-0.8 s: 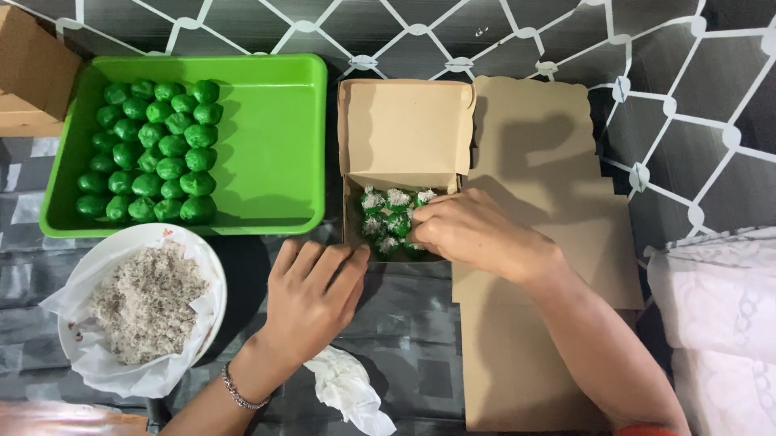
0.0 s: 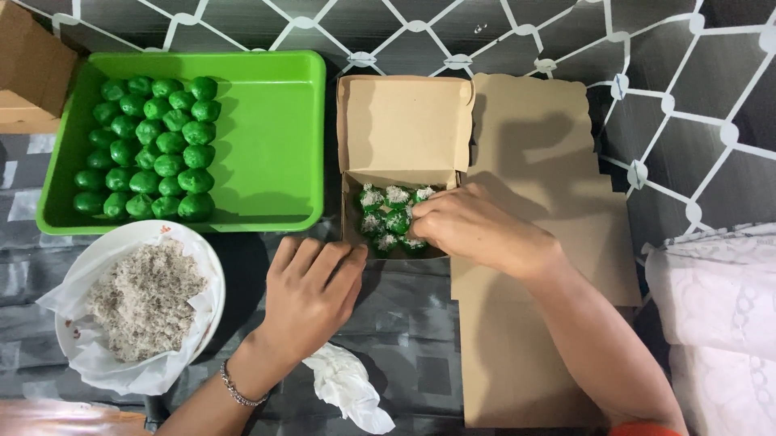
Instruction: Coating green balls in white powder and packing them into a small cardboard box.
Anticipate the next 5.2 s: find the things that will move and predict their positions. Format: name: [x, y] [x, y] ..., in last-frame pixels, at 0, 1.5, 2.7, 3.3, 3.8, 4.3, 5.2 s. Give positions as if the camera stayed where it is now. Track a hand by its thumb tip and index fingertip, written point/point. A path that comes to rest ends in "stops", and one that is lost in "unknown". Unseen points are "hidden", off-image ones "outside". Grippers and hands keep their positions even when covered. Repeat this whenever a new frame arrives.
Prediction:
crumpled white tissue: [347, 385] [347, 385] [347, 385] [347, 385] [347, 385] [347, 385] [317, 394]
left hand: [357, 255]/[363, 250] [351, 258]/[352, 251] [348, 257]/[351, 250] [346, 258]/[348, 248] [347, 256]/[349, 248] [340, 257]/[348, 255] [349, 266]/[346, 253]
right hand: [444, 221]/[448, 241] [420, 211]/[423, 212] [399, 214]/[414, 229] [405, 218]/[403, 221] [417, 209]/[405, 218] [416, 218]/[406, 217] [321, 409]/[329, 397]

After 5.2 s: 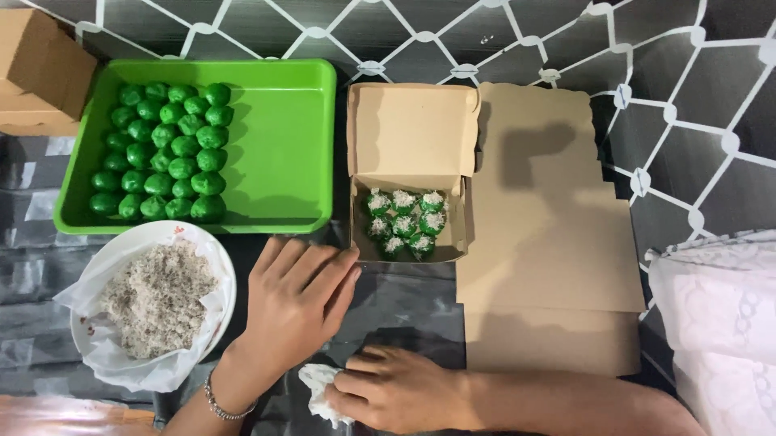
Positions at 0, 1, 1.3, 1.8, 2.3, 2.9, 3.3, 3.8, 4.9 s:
crumpled white tissue: [325, 392] [340, 358] [315, 330] [364, 302] [320, 418] [376, 292] [358, 309] [329, 298] hidden
left hand: [360, 266]/[357, 253] [339, 354]/[349, 334] [320, 332]/[319, 314] [316, 320]/[329, 292] [317, 316]/[322, 294] [312, 305]/[323, 281] [320, 297]/[329, 276] [312, 289]/[323, 267] [338, 289]/[345, 249]
right hand: [330, 406]/[337, 395] [360, 344]/[356, 334] [374, 328]/[344, 318] [385, 304]/[365, 276] [330, 419]/[328, 413] [395, 308]/[379, 279] [377, 304]/[364, 281] [356, 310]/[335, 301] outside

